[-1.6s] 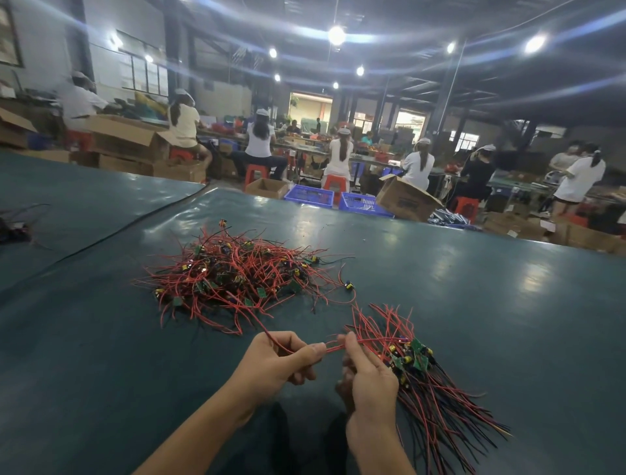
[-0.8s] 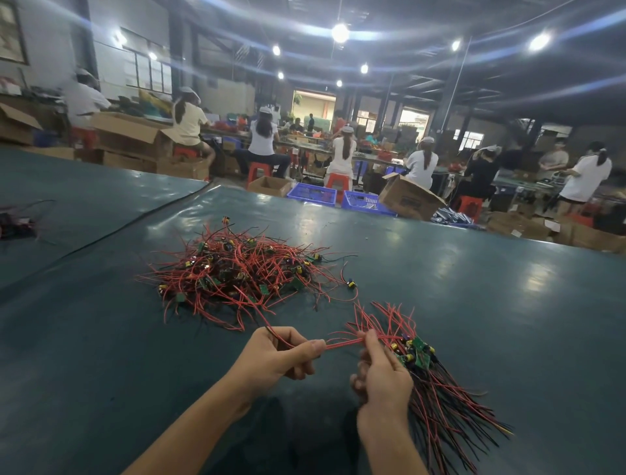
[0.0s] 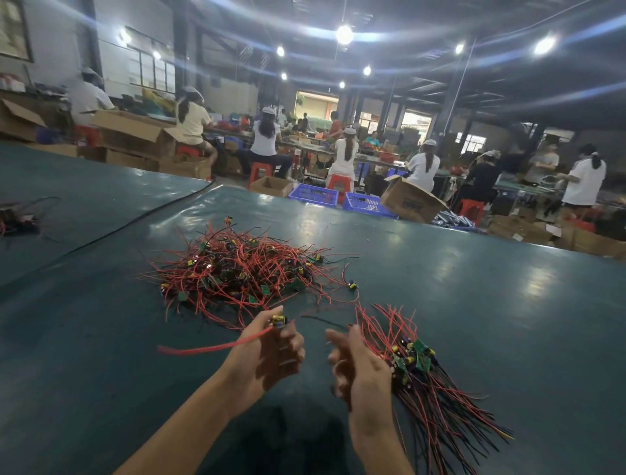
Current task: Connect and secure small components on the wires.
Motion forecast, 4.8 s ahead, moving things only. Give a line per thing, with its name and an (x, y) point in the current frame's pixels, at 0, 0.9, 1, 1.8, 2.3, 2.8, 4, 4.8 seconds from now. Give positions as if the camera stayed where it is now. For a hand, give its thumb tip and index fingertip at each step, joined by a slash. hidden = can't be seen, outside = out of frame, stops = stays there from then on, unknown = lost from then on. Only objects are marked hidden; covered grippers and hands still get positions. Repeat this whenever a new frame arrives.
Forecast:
small circuit board with red and black wires: (279, 322) (320, 344) (321, 348) (313, 347) (318, 343) (314, 343) (402, 347) hidden
left hand: (287, 308)/(283, 338) (324, 327)/(336, 363) (332, 335)/(339, 367) (322, 334)/(315, 369) (326, 341)/(321, 372) (317, 319)/(311, 364) (215, 313)/(212, 310) (289, 348)/(297, 347)
right hand: (353, 331)/(321, 337) (339, 331)/(324, 338) (339, 330)/(324, 336) (393, 333)/(375, 331) (359, 329)/(346, 332) (331, 333)/(318, 368) (399, 340)/(382, 339) (334, 339)/(318, 349)

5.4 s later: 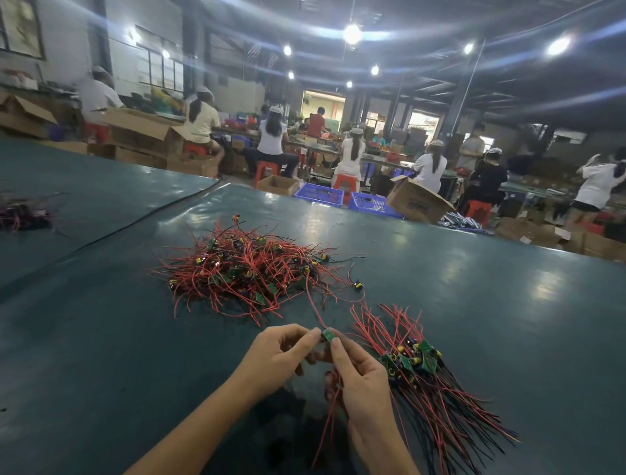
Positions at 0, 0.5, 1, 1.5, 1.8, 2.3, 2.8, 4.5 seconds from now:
small circuit board with red and black wires: (328, 336) (309, 322) (301, 320) (326, 346) (326, 346) (322, 344) (321, 344) (332, 336)
left hand: (319, 328)/(320, 350) (300, 318)/(304, 314) (298, 315)/(299, 300) (329, 346)/(329, 328) (335, 336)/(336, 361) (332, 335)/(322, 357) (335, 342)/(327, 358) (321, 349)/(329, 364)
right hand: (327, 342)/(320, 333) (330, 343)/(329, 341) (340, 337)/(342, 338) (336, 337)/(321, 346) (333, 337)/(323, 343) (390, 332)/(389, 342) (336, 332)/(322, 340) (347, 332)/(340, 342)

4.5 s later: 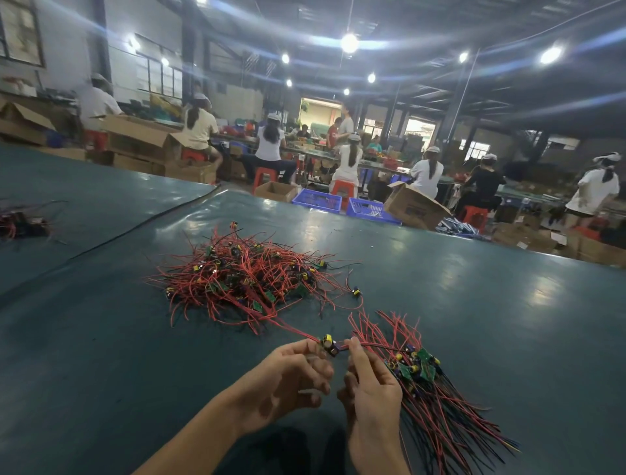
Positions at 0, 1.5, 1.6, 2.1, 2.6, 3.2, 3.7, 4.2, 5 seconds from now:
small circuit board with red and black wires: (330, 345) (324, 352) (322, 350) (322, 355) (408, 353) hidden hidden hidden hidden
left hand: (319, 358)/(327, 374) (327, 334)/(334, 375) (326, 332)/(332, 373) (323, 330)/(330, 380) (242, 327)/(232, 302) (234, 309)/(231, 336) (325, 365)/(304, 389) (310, 337)/(311, 352) (270, 329)/(263, 324)
right hand: (345, 340)/(338, 351) (381, 339)/(385, 342) (389, 339)/(393, 340) (330, 341)/(303, 360) (402, 345)/(382, 344) (386, 342)/(381, 346) (323, 353)/(306, 358) (314, 363)/(307, 359) (291, 380)/(300, 357)

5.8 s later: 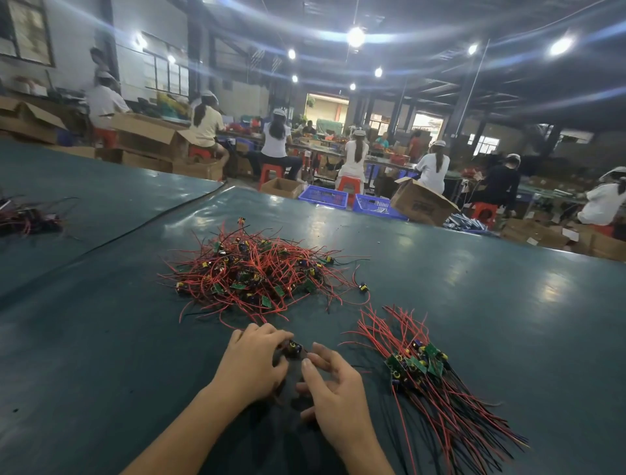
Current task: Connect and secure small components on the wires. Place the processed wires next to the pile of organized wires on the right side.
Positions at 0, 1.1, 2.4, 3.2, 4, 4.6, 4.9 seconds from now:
small circuit board with red and black wires: (292, 349) (345, 337) (306, 344) (308, 347) (300, 323) (320, 343) (323, 349)
left hand: (288, 350)/(296, 323) (326, 335)/(318, 355) (332, 331)/(333, 364) (337, 330)/(328, 374) (301, 303)/(313, 338) (324, 333)/(316, 365) (328, 337)/(324, 369)
right hand: (302, 364)/(308, 344) (358, 333)/(341, 323) (361, 330)/(344, 333) (389, 333)/(376, 333) (355, 333)/(324, 347) (346, 334)/(337, 315) (339, 339)/(329, 341)

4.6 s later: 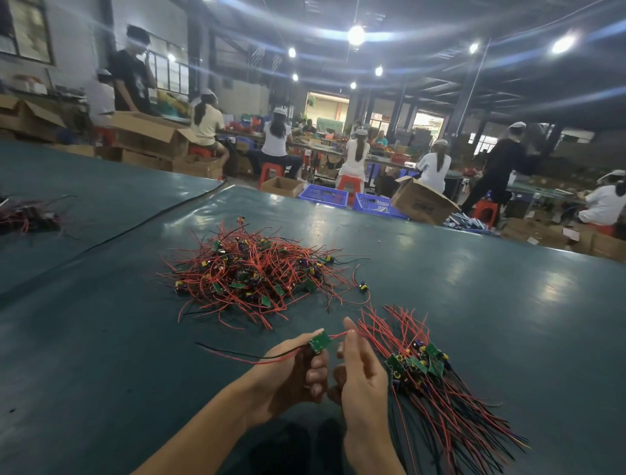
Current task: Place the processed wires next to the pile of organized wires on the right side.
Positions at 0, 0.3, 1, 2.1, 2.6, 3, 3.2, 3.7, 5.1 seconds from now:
small circuit board with red and black wires: (320, 343) (323, 348) (319, 343) (320, 350) (322, 351) (290, 316) (297, 319) (321, 356) hidden
left hand: (324, 332)/(316, 364) (328, 336)/(324, 368) (329, 320)/(354, 353) (342, 351)/(321, 380) (342, 354)/(323, 381) (306, 312)/(299, 340) (317, 316)/(316, 339) (345, 364)/(337, 342) (309, 330)/(294, 346)
right hand: (346, 333)/(337, 314) (339, 339)/(329, 340) (345, 337)/(330, 337) (399, 331)/(385, 328) (383, 326)/(365, 335) (416, 327)/(394, 335) (358, 331)/(329, 357) (334, 338)/(317, 346) (342, 352)/(348, 339)

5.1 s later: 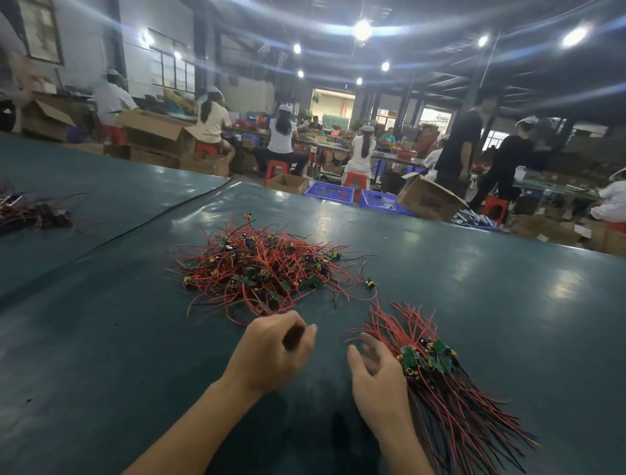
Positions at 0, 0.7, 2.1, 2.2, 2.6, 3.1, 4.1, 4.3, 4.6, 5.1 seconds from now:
small circuit board with red and black wires: hidden (312, 327) (326, 335) (316, 323) (322, 331) (324, 326) (323, 354) (337, 327) (328, 334) (332, 337)
left hand: (315, 325)/(300, 340) (313, 314)/(325, 337) (334, 321)/(345, 346) (319, 310)/(323, 346) (328, 317)/(336, 345) (327, 316)/(336, 336) (334, 320)/(343, 366) (321, 351)/(339, 340) (347, 333)/(355, 336) (344, 335)/(347, 343)
right hand: (348, 347)/(354, 334) (334, 343)/(312, 365) (354, 326)/(337, 331) (380, 327)/(362, 334) (359, 325)/(342, 333) (401, 329)/(391, 326) (345, 334)/(326, 342) (366, 328)/(345, 326) (359, 327)/(343, 323) (407, 325)/(397, 324)

